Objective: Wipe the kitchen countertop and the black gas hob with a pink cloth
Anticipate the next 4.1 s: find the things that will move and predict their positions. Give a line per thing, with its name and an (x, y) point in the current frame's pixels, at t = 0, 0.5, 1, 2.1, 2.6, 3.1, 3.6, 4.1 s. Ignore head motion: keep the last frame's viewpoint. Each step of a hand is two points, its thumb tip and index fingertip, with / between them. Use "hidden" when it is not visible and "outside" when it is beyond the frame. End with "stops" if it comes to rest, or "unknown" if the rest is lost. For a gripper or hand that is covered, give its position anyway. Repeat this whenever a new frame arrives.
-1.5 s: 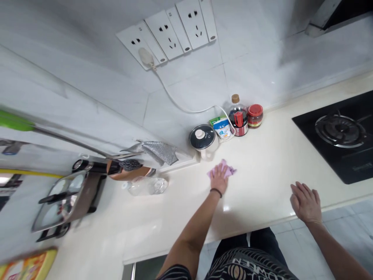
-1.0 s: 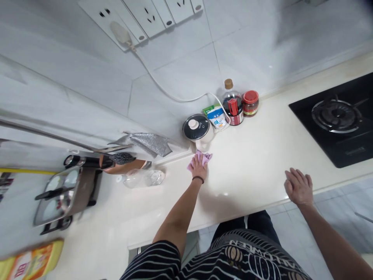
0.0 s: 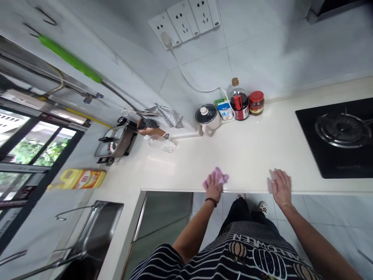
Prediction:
pink cloth: (216, 179) (236, 178) (267, 156) (297, 168) (282, 133) (268, 110) (267, 115) (303, 101)
left hand: (220, 182)/(220, 174) (244, 187)/(243, 177) (272, 165)/(278, 158) (307, 179)/(308, 169) (288, 136)/(288, 129) (272, 111)/(270, 105) (273, 116)/(270, 111) (306, 106)/(308, 101)
right hand: (273, 182)/(272, 172) (300, 204)/(302, 194) (308, 206)/(310, 198) (338, 180)/(337, 169) (327, 170)/(339, 161) (328, 171)/(340, 162) (326, 171)/(341, 161) (324, 172)/(337, 162)

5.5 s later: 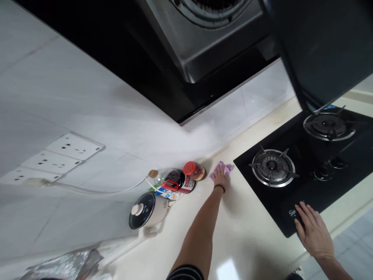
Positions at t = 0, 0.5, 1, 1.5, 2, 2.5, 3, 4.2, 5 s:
pink cloth: (221, 171) (212, 187) (202, 187) (228, 176) (276, 246) (187, 261) (226, 198) (222, 178) (253, 267)
left hand: (226, 173)/(223, 165) (217, 189)/(213, 180) (208, 188)/(201, 183) (236, 177)/(233, 170) (288, 270)/(288, 244) (194, 257)/(187, 247) (234, 203)/(229, 192) (230, 181)/(228, 172) outside/(260, 258)

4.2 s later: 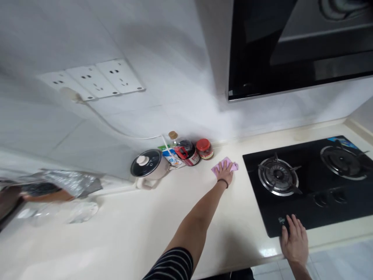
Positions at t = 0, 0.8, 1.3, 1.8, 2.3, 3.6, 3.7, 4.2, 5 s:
pink cloth: (224, 166) (226, 249) (224, 210) (291, 206) (260, 197) (298, 204) (293, 211) (280, 214) (287, 211)
left hand: (232, 172)/(232, 163) (227, 264)/(234, 245) (226, 216)/(221, 204) (302, 217)/(302, 203) (263, 206)/(269, 197) (307, 216)/(311, 203) (299, 224)/(304, 210) (285, 227)/(292, 216) (290, 225)/(297, 212)
right hand: (283, 227)/(288, 214) (284, 224)/(284, 212) outside/(311, 260) outside/(332, 277) (327, 269)/(316, 253) outside outside/(324, 276) outside/(322, 269) outside/(323, 268)

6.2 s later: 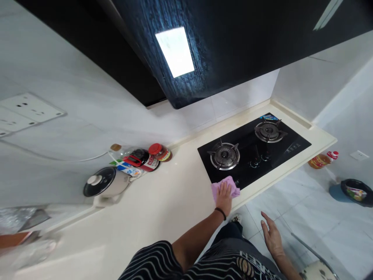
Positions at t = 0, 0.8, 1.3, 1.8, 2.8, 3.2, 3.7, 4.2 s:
pink cloth: (225, 189) (215, 205) (243, 194) (259, 184) (300, 155) (269, 172) (310, 149) (282, 163)
left hand: (229, 196)/(231, 185) (218, 213)/(224, 204) (249, 203)/(253, 193) (250, 183)/(252, 173) (213, 186)/(211, 183) (234, 193)/(232, 190) (229, 192)/(227, 190) (229, 190)/(226, 189)
right hand: (262, 221)/(261, 214) (261, 222)/(259, 214) (273, 230)/(271, 222) (256, 197)/(259, 186) (297, 161)/(291, 157) (269, 181)/(261, 181) (304, 154)/(297, 153) (279, 170)/(273, 169)

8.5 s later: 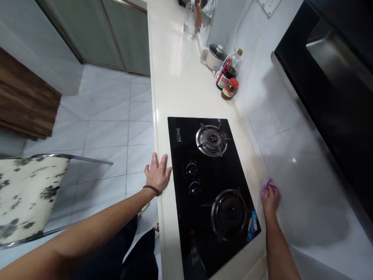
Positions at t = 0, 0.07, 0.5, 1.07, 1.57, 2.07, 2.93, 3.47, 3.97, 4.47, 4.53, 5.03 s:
pink cloth: (269, 188) (266, 185) (277, 233) (255, 213) (241, 175) (228, 175) (204, 174) (233, 180) (233, 169) (231, 160) (231, 158) (221, 174)
right hand: (266, 194)/(266, 189) (264, 188)/(264, 182) (273, 228)/(273, 224) (252, 208)/(254, 207) (238, 171)/(238, 170) unknown

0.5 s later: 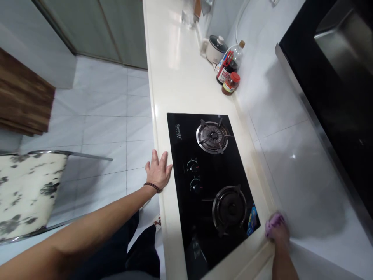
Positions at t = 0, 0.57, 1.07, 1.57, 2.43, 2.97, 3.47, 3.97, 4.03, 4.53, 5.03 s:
pink cloth: (276, 226) (255, 207) (241, 171) (229, 171) (205, 170) (233, 175) (233, 165) (232, 155) (232, 154) (222, 170) (209, 177)
right hand: (272, 221)/(272, 217) (252, 202)/(254, 201) (238, 166)/(238, 166) unknown

